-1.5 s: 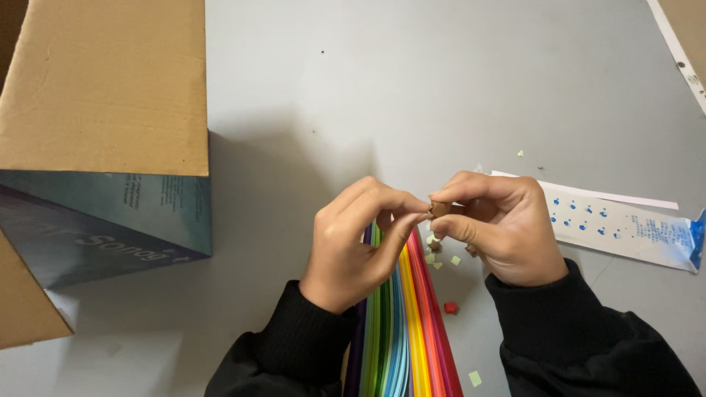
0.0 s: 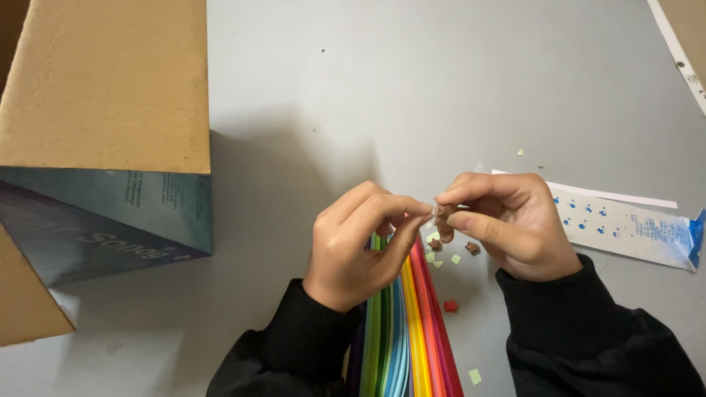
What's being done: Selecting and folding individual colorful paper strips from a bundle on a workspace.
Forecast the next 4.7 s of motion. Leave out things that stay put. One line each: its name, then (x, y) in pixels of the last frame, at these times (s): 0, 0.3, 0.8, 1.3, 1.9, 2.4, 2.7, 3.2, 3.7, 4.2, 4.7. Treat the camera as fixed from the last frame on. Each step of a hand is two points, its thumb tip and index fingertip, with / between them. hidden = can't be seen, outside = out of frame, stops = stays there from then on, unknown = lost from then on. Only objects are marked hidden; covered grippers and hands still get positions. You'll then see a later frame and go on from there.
brown paper star: (443, 211) (441, 211) (436, 210) (438, 207) (460, 203) (453, 217) hidden hidden hidden hidden hidden
bundle of colorful paper strips: (402, 313) (402, 313) (402, 313) (402, 313) (402, 313) (393, 310) (398, 310) (405, 306) (410, 302) (416, 308) (411, 305)
brown paper strip: hidden hidden hidden hidden hidden hidden hidden hidden (383, 301) (377, 179) (407, 194)
left hand: (422, 207)/(424, 215) (422, 210)/(426, 215) (414, 206)/(422, 214) (410, 211)/(425, 216) (354, 204)/(349, 207) (379, 227)/(370, 205) (390, 235)/(381, 207) (396, 227)/(398, 202) (393, 210)/(399, 210) (367, 180)/(373, 177) (396, 189)/(408, 195)
right hand: (449, 220)/(441, 205) (444, 219)/(439, 206) (439, 219)/(432, 207) (438, 216)/(433, 204) (467, 210)/(454, 205) (469, 177)/(464, 173) (414, 211)/(413, 189) (399, 220)/(394, 194) (391, 220)/(396, 201) (398, 225)/(397, 206) (416, 195)/(418, 186)

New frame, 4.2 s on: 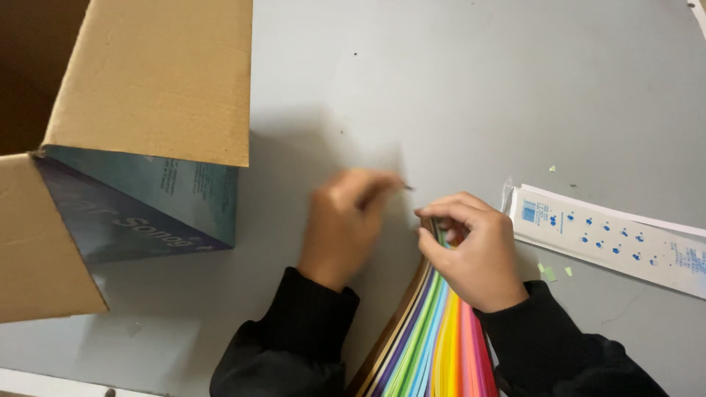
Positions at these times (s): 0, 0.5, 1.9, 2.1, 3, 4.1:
brown paper strip: (402, 185) (431, 203) (387, 175) (399, 182) (442, 175) (463, 200)
left hand: (392, 185)/(398, 183) (420, 197)/(432, 204) (423, 186)/(422, 188) (429, 190)/(429, 187) (418, 200)/(416, 221) (431, 213)/(433, 206)
right hand: (418, 233)/(419, 214) (440, 204)/(442, 196) (443, 221)/(429, 187) (444, 212)/(435, 191) (448, 220)/(433, 205) (443, 216)/(437, 214)

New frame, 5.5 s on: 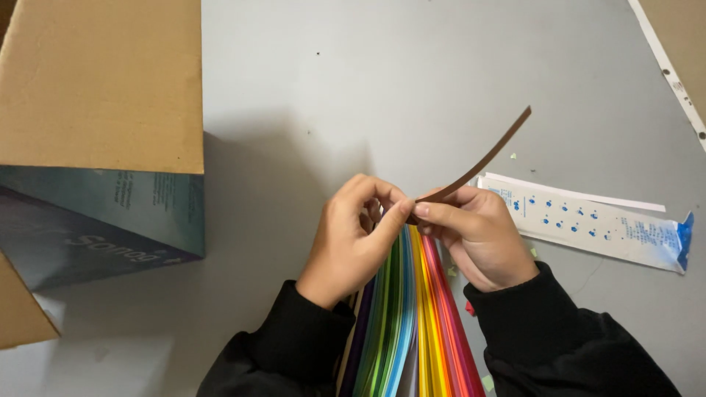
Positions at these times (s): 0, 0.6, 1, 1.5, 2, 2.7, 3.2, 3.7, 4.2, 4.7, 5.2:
brown paper strip: (460, 182) (486, 170) (467, 159) (448, 152) (452, 136) (375, 168) (379, 163) (370, 159) (376, 155) (375, 165) (381, 154)
left hand: (407, 202)/(404, 206) (406, 206)/(411, 214) (411, 204)/(414, 215) (421, 223)/(423, 214) (428, 229)/(429, 223) (405, 199)/(404, 210) (401, 196)/(400, 213) (393, 188)/(395, 205) (401, 200)/(403, 194) (397, 213)/(405, 178) (393, 212)/(401, 176)
right hand: (415, 208)/(416, 202) (411, 209)/(416, 198) (412, 208)/(416, 201) (424, 196)/(427, 193) (425, 190)/(430, 184) (418, 204)/(415, 193) (414, 208)/(409, 195) (407, 213)/(400, 203) (411, 210)/(404, 200) stops

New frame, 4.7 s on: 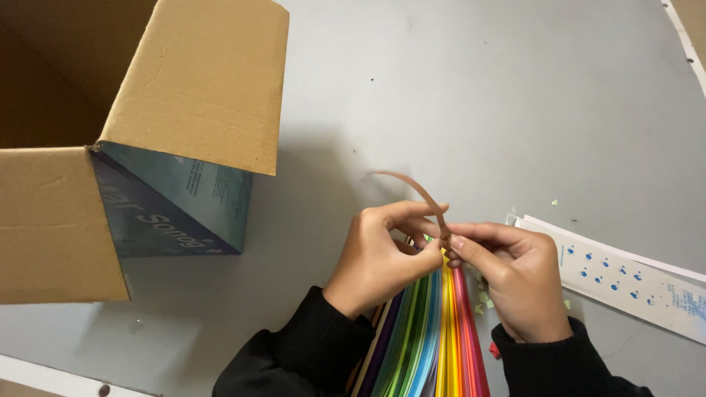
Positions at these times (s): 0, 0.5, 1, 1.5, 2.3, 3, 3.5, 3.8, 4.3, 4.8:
brown paper strip: (421, 192) (429, 182) (428, 188) (421, 178) (419, 179) (443, 186) (461, 193) (438, 192) (424, 202) (424, 298)
left hand: (439, 242)/(450, 209) (435, 241)/(446, 207) (436, 227)/(449, 210) (440, 217)/(438, 234) (436, 217)/(439, 233) (442, 228)/(441, 240) (452, 233)/(447, 247) (449, 229)/(451, 244) (458, 240)/(441, 256) (447, 247)/(458, 254)
right hand: (452, 240)/(448, 228) (449, 240)/(445, 227) (450, 242)/(446, 230) (446, 245)/(440, 239) (445, 243)/(438, 238) (463, 245)/(453, 223) (455, 247)/(456, 230) (463, 240)/(459, 230) (456, 242)/(451, 240) (479, 233)/(462, 267)

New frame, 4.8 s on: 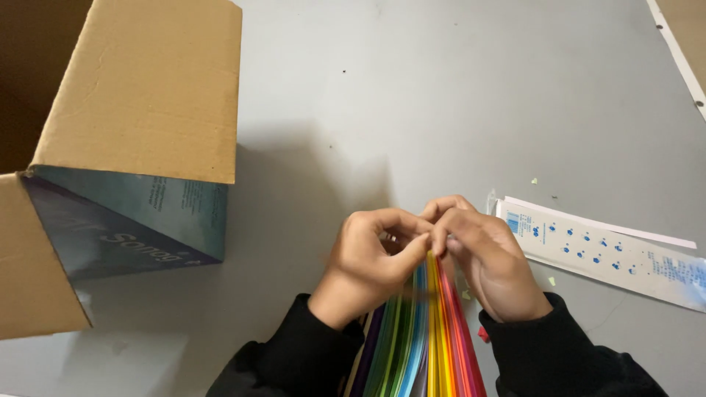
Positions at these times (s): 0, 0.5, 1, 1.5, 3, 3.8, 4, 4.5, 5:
brown paper strip: (406, 289) (457, 289) (463, 264) (457, 256) (436, 225) (439, 231) (439, 221) stops
left hand: (425, 236)/(437, 242) (418, 219)/(430, 216) (423, 217)/(430, 215) (425, 213)/(428, 216) (419, 209)/(429, 216) (427, 217)/(436, 219) (427, 219)/(447, 209) (434, 227)/(438, 214) (426, 218)/(429, 218)
right hand: (455, 220)/(441, 254) (428, 228)/(437, 217) (433, 225)/(432, 217) (432, 227)/(429, 219) (436, 226)/(445, 217) (438, 226)/(450, 220) (441, 221)/(457, 216) (440, 220)/(451, 218) (445, 221)/(450, 213)

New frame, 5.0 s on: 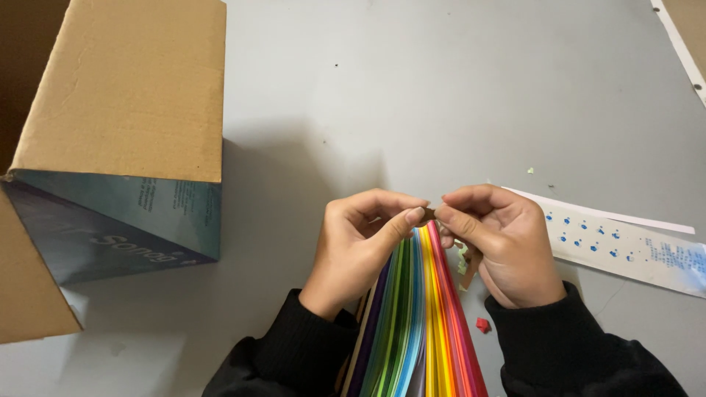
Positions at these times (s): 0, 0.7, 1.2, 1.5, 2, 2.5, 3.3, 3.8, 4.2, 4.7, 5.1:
left hand: (420, 212)/(424, 211) (427, 215)/(443, 207) (420, 204)/(429, 208) (426, 212)/(445, 206) (430, 218)/(434, 204) (423, 212)/(428, 203) (422, 206)/(434, 203) (421, 209)/(431, 201) (434, 224)/(445, 208) (427, 215)/(433, 205) (427, 220)/(435, 210)
right hand: (440, 214)/(446, 205) (437, 220)/(451, 208) (441, 212)/(448, 204) (440, 215)/(451, 205) (446, 208)/(450, 202) (447, 213)/(451, 198) (444, 213)/(443, 191) (442, 213)/(444, 187) (442, 214)/(445, 191) (450, 209)/(451, 186) (450, 210)/(454, 189)

